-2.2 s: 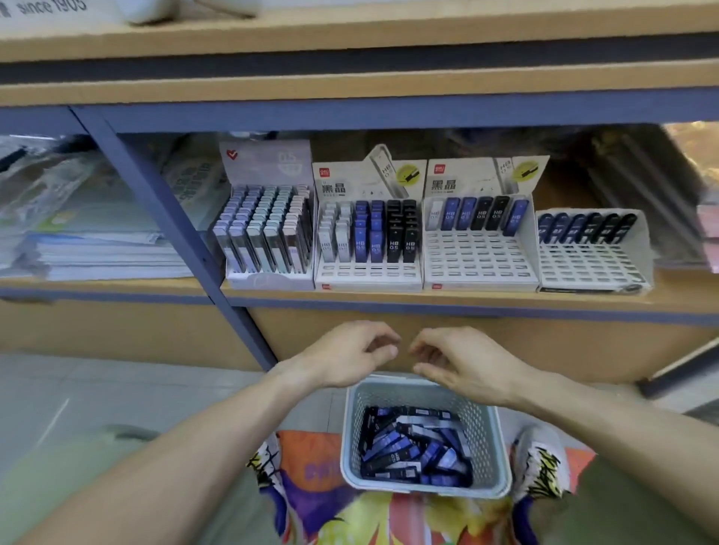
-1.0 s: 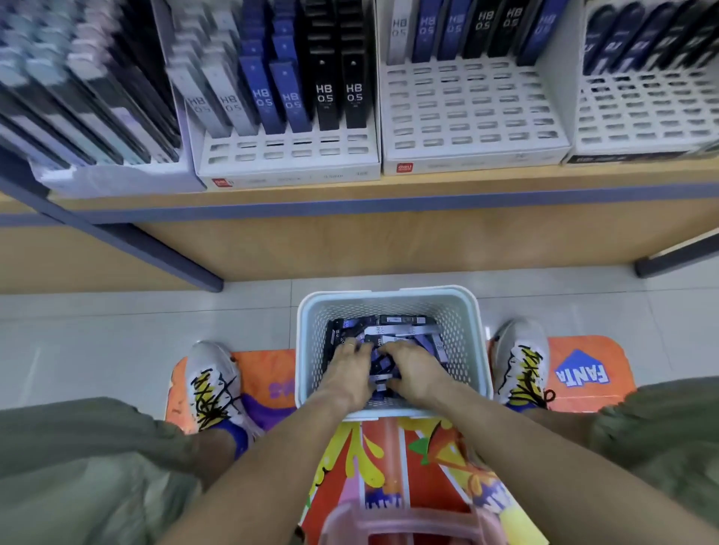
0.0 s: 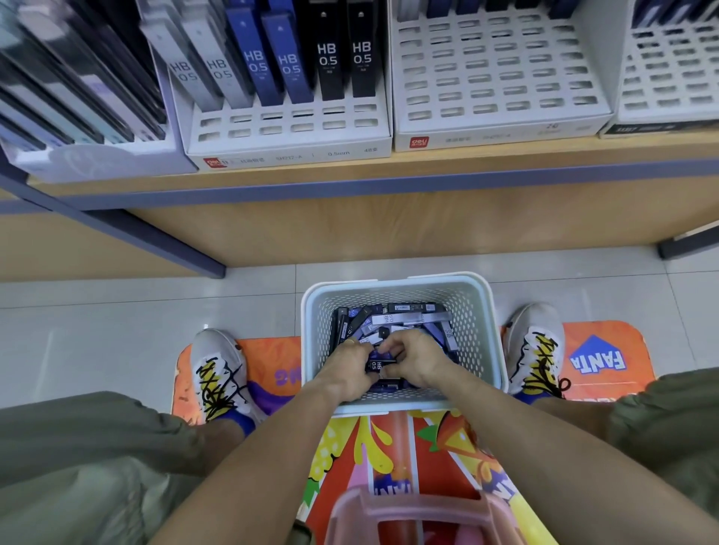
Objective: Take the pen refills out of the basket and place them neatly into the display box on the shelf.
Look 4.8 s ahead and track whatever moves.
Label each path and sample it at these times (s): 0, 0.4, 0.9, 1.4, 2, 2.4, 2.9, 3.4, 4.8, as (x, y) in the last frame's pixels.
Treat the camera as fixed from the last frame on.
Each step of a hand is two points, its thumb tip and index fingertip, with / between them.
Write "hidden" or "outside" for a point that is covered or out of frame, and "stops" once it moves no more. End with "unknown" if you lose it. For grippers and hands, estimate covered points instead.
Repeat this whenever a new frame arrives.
white pencil lead case: hidden hidden (398, 338) (427, 289) (360, 86) (342, 65) (308, 30) (290, 49) (167, 60)
black pencil lead case: (380, 361) (384, 332) (385, 318) (402, 276) (266, 13) (280, 72) (237, 30) (235, 62) (136, 191)
blue pencil lead case: hidden hidden hidden (406, 333) (331, 116) outside outside outside (157, 172)
left hand: (379, 372)/(371, 349) (383, 343)/(375, 335) (407, 322)/(397, 309) (430, 283)/(436, 278) outside (342, 1)/outside outside (291, 26)/(311, 4) (127, 170)/(184, 165)
right hand: (379, 376)/(379, 355) (386, 342)/(384, 325) (395, 313)/(394, 299) (407, 252)/(394, 228) (302, 267)/outside (276, 196)/outside (255, 171)/outside outside (173, 27)/(154, 2)

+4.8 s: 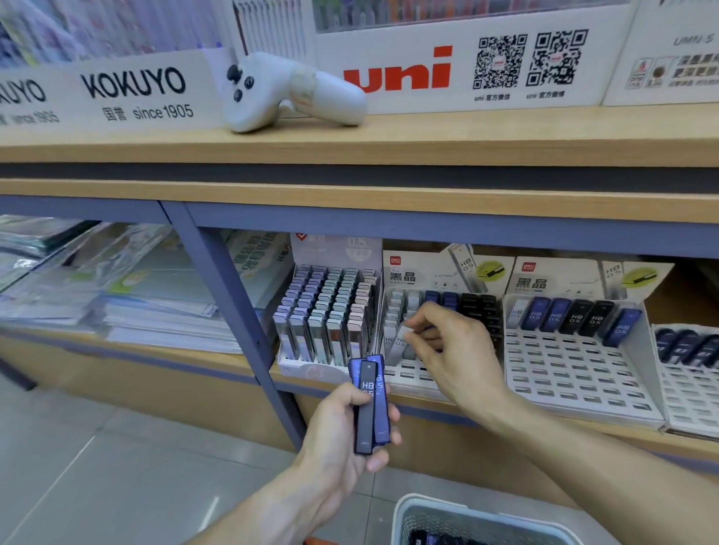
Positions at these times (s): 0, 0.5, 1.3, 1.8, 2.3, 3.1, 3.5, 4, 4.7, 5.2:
white pencil lead case: (398, 346) (390, 340) (409, 337) stops
black pencil lead case: (365, 407) (387, 396) (494, 345) (482, 353) (471, 353) (472, 362) stops
blue pencil lead case: (381, 400) (377, 376) (431, 392) (437, 395) (444, 391) (451, 352) (431, 349) (430, 350) (453, 341) (453, 341)
blue pencil lead case: (356, 376) (363, 387) (410, 393) (413, 395) (420, 393) (384, 391) (384, 393) (406, 387) (452, 354) (445, 353)
blue pencil lead case: hidden hidden (400, 381) (402, 383) (409, 384) (374, 384) (373, 383) (392, 391) (402, 394) (395, 390)
left hand: (369, 397)/(394, 398) (394, 389)/(396, 386) (431, 389)/(438, 383) (441, 391)/(447, 385) (448, 389)/(452, 379) (411, 385)/(409, 384) (390, 393)/(409, 389) (417, 390)/(421, 379) (424, 383)/(440, 386) (407, 382)/(428, 381)
right hand: (408, 336)/(408, 331) (409, 349)/(385, 326) (504, 328)/(513, 314) (490, 352)/(492, 343) (487, 352)/(473, 334) (464, 335)/(468, 323) (440, 341)/(438, 331) (430, 346)/(426, 334) (472, 336)/(478, 322) (459, 356)/(461, 345)

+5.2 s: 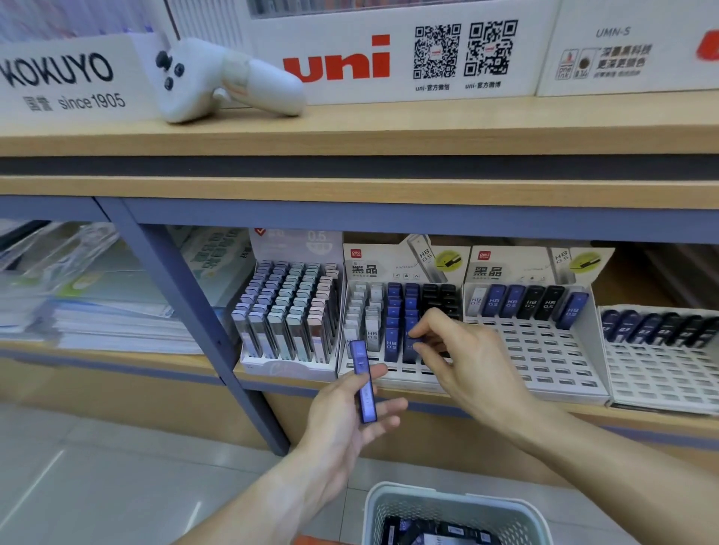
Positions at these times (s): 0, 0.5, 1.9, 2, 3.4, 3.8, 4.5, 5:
blue pencil lead case: (363, 382) (373, 378) (392, 347) stops
left hand: (367, 373)/(389, 371) (368, 374)/(393, 370) (387, 398)/(385, 350) (386, 396)/(384, 350) outside outside outside outside
right hand: (417, 345)/(418, 335) (423, 348)/(409, 324) (408, 351)/(391, 329) (406, 353)/(388, 330) outside outside outside outside

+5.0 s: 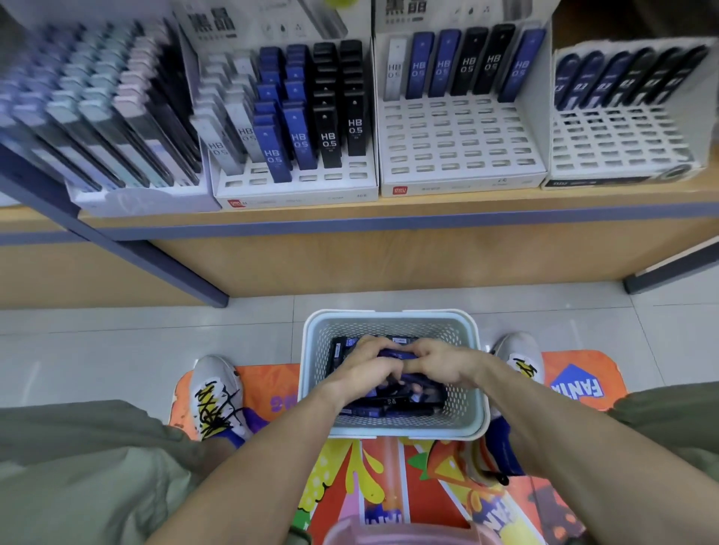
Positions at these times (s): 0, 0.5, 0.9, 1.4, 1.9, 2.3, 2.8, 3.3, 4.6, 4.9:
blue pencil lead case: (398, 355) (391, 286) (351, 119) (318, 110) (291, 102) (307, 137) (323, 147) (307, 126) (284, 130) (287, 140)
black pencil lead case: (405, 374) (415, 323) (314, 144) (304, 81) (314, 136) (324, 143) (298, 172) (274, 199) (210, 202) (235, 199)
blue pencil lead case: hidden (372, 304) (281, 108) (273, 100) (276, 134) (266, 145) (292, 180) (263, 197) (213, 226) (224, 225)
left hand: (399, 372)/(407, 354) (366, 270)/(367, 266) (318, 67)/(380, 86) (314, 83)/(363, 77) (305, 107)/(361, 127) (290, 105)/(361, 102) (309, 114)/(345, 149) (282, 142)/(316, 168) (228, 200)/(233, 208) (233, 200)/(259, 200)
right hand: (390, 371)/(392, 375) (364, 293)/(368, 309) (315, 115)/(296, 82) (301, 105)/(297, 69) (307, 124)/(289, 58) (292, 136)/(281, 99) (332, 141)/(300, 47) (317, 107)/(327, 42) (294, 129)/(275, 86) (300, 137)/(277, 112)

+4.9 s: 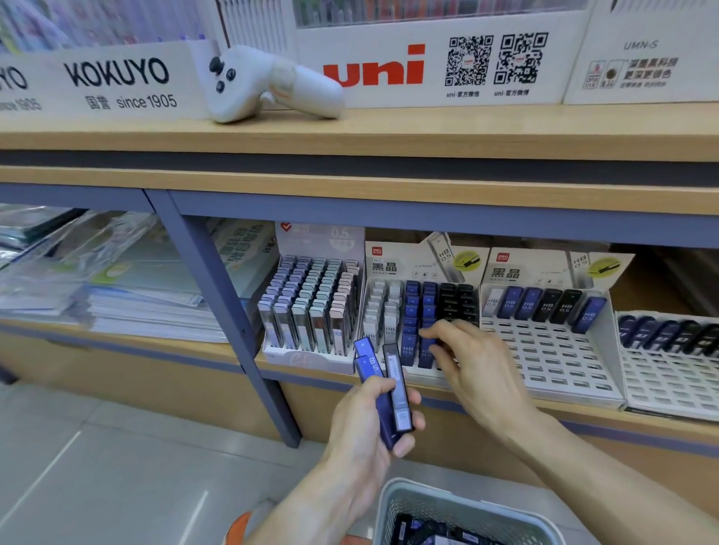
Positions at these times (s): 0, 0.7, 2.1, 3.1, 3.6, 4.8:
black pencil lead case: (398, 388) (423, 413) (468, 344) stops
blue pencil lead case: (366, 354) (405, 369) (430, 386) (469, 389) (492, 352) (515, 314)
blue pencil lead case: (377, 399) (396, 411) (420, 404) (446, 387) (428, 382) (471, 351)
left hand: (390, 384)/(401, 384) (423, 392)/(435, 413) (429, 388)/(433, 390) (460, 390)/(471, 388) (445, 395)/(444, 385) (486, 376)/(483, 353)
right hand: (435, 347)/(425, 332) (451, 403)/(437, 390) (474, 350)/(471, 327) (482, 361)/(487, 345) (510, 335)/(523, 320) (516, 297)/(510, 294)

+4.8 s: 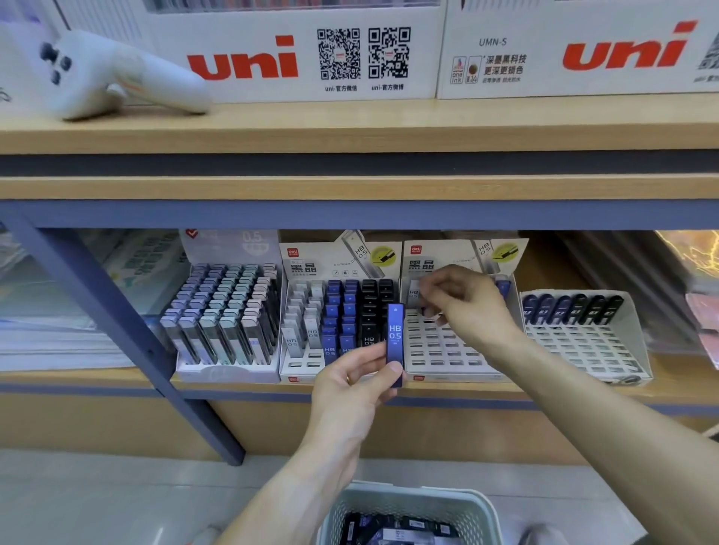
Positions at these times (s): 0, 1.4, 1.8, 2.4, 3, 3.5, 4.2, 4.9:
blue pencil lead case: (395, 344) (447, 295) stops
left hand: (399, 368)/(395, 346) (424, 387)/(437, 349) (435, 383)/(455, 342) (438, 384)/(452, 344) outside outside/(344, 529) outside/(380, 528) outside/(367, 532)
right hand: (426, 288)/(421, 285) (460, 290)/(455, 279) (465, 290)/(456, 279) (456, 313)/(452, 287) outside outside/(399, 526) outside/(406, 531) outside

